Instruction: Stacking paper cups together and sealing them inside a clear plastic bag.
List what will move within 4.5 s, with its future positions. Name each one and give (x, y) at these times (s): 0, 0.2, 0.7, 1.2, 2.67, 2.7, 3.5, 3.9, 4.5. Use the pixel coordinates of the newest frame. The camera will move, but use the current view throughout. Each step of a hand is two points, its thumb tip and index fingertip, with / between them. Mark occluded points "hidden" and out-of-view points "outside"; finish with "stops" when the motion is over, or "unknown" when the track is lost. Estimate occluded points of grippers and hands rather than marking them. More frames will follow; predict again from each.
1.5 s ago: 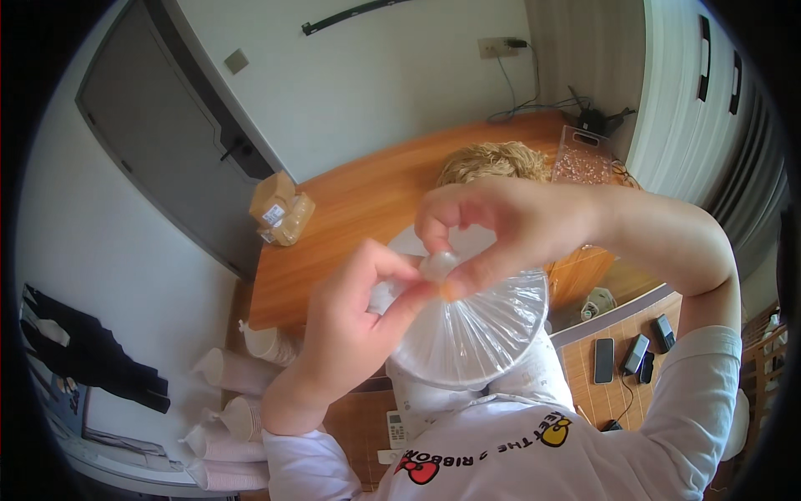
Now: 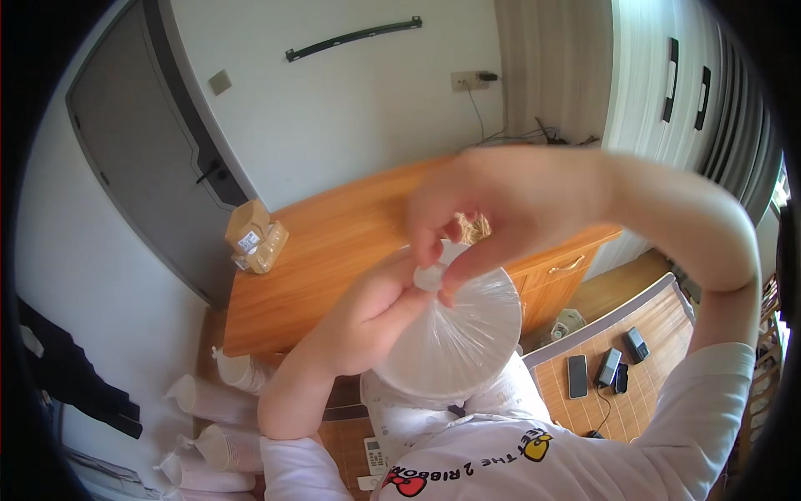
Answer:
clear plastic bag of stacked white paper cups: (446, 323) (442, 329) (444, 322) (431, 312) (433, 326) (433, 325) (431, 334) (402, 333) (208, 359)
left hand: (427, 286)/(444, 287) (431, 295)/(448, 293) (434, 282)/(438, 289) (426, 283)/(426, 288) (433, 317)/(429, 306) (432, 316)/(427, 304) (430, 311)/(435, 300) (418, 313)/(418, 296) (110, 304)/(109, 304)
right hand: (454, 285)/(446, 267) (447, 286)/(438, 270) (465, 259)/(459, 247) (458, 275)/(456, 254) (441, 304)/(450, 286) (438, 299)/(451, 285) (438, 302)/(433, 281) (411, 298)/(411, 281) (539, 295)/(531, 277)

